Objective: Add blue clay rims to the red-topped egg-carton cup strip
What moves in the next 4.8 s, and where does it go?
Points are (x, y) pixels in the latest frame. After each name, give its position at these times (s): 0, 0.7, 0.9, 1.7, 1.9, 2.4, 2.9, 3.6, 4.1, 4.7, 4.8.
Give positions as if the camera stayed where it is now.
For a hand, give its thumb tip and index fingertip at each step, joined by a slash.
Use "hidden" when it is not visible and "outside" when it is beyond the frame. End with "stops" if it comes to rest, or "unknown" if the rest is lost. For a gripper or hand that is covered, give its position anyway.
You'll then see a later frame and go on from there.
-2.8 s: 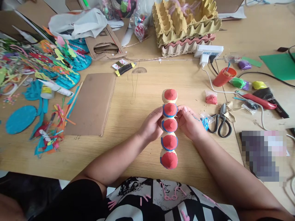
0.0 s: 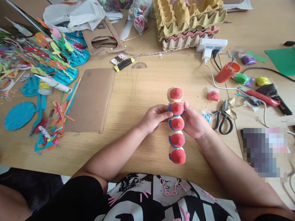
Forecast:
red-topped egg-carton cup strip: (177, 125) (175, 124) (177, 124) (174, 126) (172, 127) (175, 127) (177, 125) (172, 116) (168, 117) (168, 120) (168, 120)
thin blue sculpting tool: hidden (195, 115) (196, 114) (198, 116) (196, 117) (199, 117) (200, 116) (205, 109) (194, 114) stops
left hand: (173, 112)/(172, 111) (169, 108)/(172, 109) (170, 110)/(172, 111) (171, 112)/(171, 114) (167, 110)/(171, 112) (168, 108)/(170, 113) (169, 108)/(174, 112) (167, 105)/(169, 106) (164, 104)/(166, 111) (164, 105)/(169, 114) (164, 105)/(167, 113)
right hand: (184, 100)/(176, 106) (181, 109)/(177, 110) (182, 108)/(179, 109) (182, 113)/(179, 112) (182, 114)/(179, 113) (185, 108)/(178, 113) (185, 106)/(181, 112) (195, 99)/(196, 99) (183, 114)/(185, 113) (178, 114)/(184, 115) (179, 114)/(182, 115)

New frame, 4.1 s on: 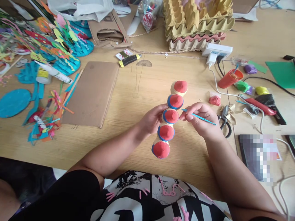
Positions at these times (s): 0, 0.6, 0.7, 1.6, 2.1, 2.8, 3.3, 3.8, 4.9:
red-topped egg-carton cup strip: (171, 117) (171, 121) (171, 120) (173, 124) (172, 125) (173, 127) (173, 127) (173, 126) (170, 122)
thin blue sculpting tool: (198, 117) (197, 116) (197, 116) (199, 121) (199, 123) stops
left hand: (169, 104)/(169, 111) (169, 105)/(172, 114) (169, 105)/(170, 113) (171, 111)/(170, 113) (171, 112)/(169, 114) (173, 114)/(171, 115) (173, 114)/(172, 115) (173, 114)/(171, 115) (169, 107)/(168, 113)
right hand: (187, 115)/(189, 114) (183, 115)/(188, 117) (183, 115)/(186, 116) (180, 116)/(184, 118) (180, 118)/(183, 120) (181, 119)/(185, 122) (180, 118)/(186, 123) (180, 118)/(185, 123) (181, 117)/(184, 120)

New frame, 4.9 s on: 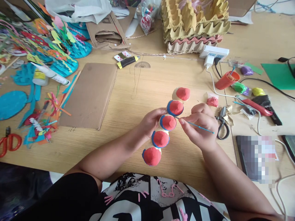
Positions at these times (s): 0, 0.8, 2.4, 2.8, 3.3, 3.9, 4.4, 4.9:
red-topped egg-carton cup strip: (168, 123) (169, 126) (181, 126) (179, 126) (177, 128) (174, 130) (173, 133) (172, 133)
thin blue sculpting tool: (197, 126) (199, 122) (198, 118) (198, 117) (198, 119) hidden hidden hidden
left hand: (167, 108)/(166, 115) (172, 112)/(169, 121) (179, 117)/(175, 118) (179, 115)/(174, 119) (173, 110)/(175, 112) (172, 109)/(170, 117) (173, 111)/(171, 117) (173, 112)/(170, 117)
right hand: (179, 119)/(182, 122) (181, 119)/(184, 120) (185, 113)/(182, 114) (184, 113)/(184, 113) (184, 116)/(181, 113) (185, 111)/(178, 116) (180, 111)/(174, 115) (178, 112)/(172, 117)

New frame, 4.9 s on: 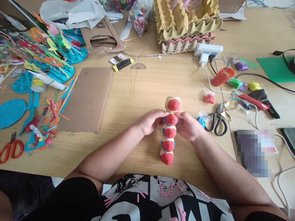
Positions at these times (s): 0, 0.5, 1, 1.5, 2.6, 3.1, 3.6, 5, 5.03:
red-topped egg-carton cup strip: (170, 132) (169, 126) stops
thin blue sculpting tool: hidden (185, 116) (195, 121) (207, 126) (191, 146) (202, 155) (197, 153) (200, 149) (200, 148)
plastic bag of blue clay: (201, 121) (201, 121) (201, 121) (201, 125) (190, 157) (209, 154) (213, 147) (206, 160) (206, 160)
left hand: (169, 111)/(167, 116) (163, 109)/(159, 117) (162, 107)/(159, 112) (164, 108)/(164, 110) (170, 131)/(169, 137) (178, 138)/(179, 141) (174, 135)/(177, 136) (170, 132)/(172, 137) (170, 132)/(172, 137)
right hand: (174, 110)/(169, 116) (177, 116)/(176, 120) (196, 108)/(204, 112) (196, 120)/(201, 121) (178, 139)/(183, 144) (185, 141)/(186, 144) (186, 137)/(190, 147) (178, 149)/(180, 138) (178, 148)/(181, 138)

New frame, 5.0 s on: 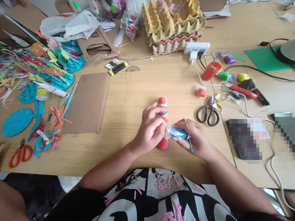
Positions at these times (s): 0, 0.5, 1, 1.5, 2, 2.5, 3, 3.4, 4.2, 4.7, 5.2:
thin blue sculpting tool: (189, 136) (188, 133) (187, 133) (191, 132) (189, 131) (196, 134) (192, 133) (188, 133) (191, 133) (193, 133) (201, 119)
plastic bag of blue clay: (177, 132) (177, 130) (177, 131) (177, 133) (178, 134) (181, 131) (179, 127) (177, 129) (176, 131) (174, 134) (190, 114)
small piece of blue clay: hidden hidden hidden hidden hidden (160, 124) (163, 129) (162, 126) (160, 120) (159, 118) (167, 117)
left hand: (162, 124)/(164, 129) (169, 131)/(170, 126) (174, 136)/(173, 128) (173, 136)/(172, 132) (173, 135)/(174, 132) (157, 123)/(160, 122) (171, 133)/(170, 122) (169, 131)/(166, 125) (168, 130)/(165, 119) (168, 128)/(162, 116) (148, 111)/(172, 119)
right hand: (170, 138)/(172, 128) (171, 136)/(173, 126) (175, 143)/(173, 127) (175, 136)/(173, 133) (173, 135)/(172, 134) (177, 131)/(178, 130) (176, 130)/(175, 125) (173, 132)/(172, 128) (174, 132)/(174, 131) (176, 129)/(173, 130) (188, 113)/(189, 105)

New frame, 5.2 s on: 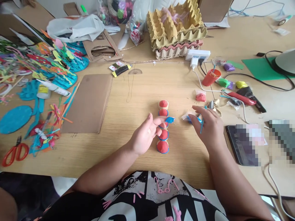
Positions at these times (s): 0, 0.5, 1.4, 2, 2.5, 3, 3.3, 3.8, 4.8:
thin blue sculpting tool: (202, 124) (191, 140) (187, 133) (187, 131) (188, 137) (188, 136) (187, 135) (190, 139) (191, 137)
small piece of blue clay: (170, 120) (178, 132) (172, 129) (173, 126) (172, 130) stops
left hand: (151, 114)/(174, 122) (156, 121)/(185, 134) (169, 129)/(172, 121) (165, 125)/(170, 122) (171, 130)/(173, 129) (170, 130)/(173, 128) (171, 130)/(172, 131) (176, 138)/(175, 127) (176, 138)/(172, 127)
right hand: (189, 117)/(190, 110) (175, 135)/(173, 124) (173, 129)/(170, 130) (174, 127)/(172, 127) (174, 130)/(170, 137) (174, 129)/(171, 136) (173, 131)/(172, 137) (176, 130)/(175, 143) (173, 133)/(170, 133)

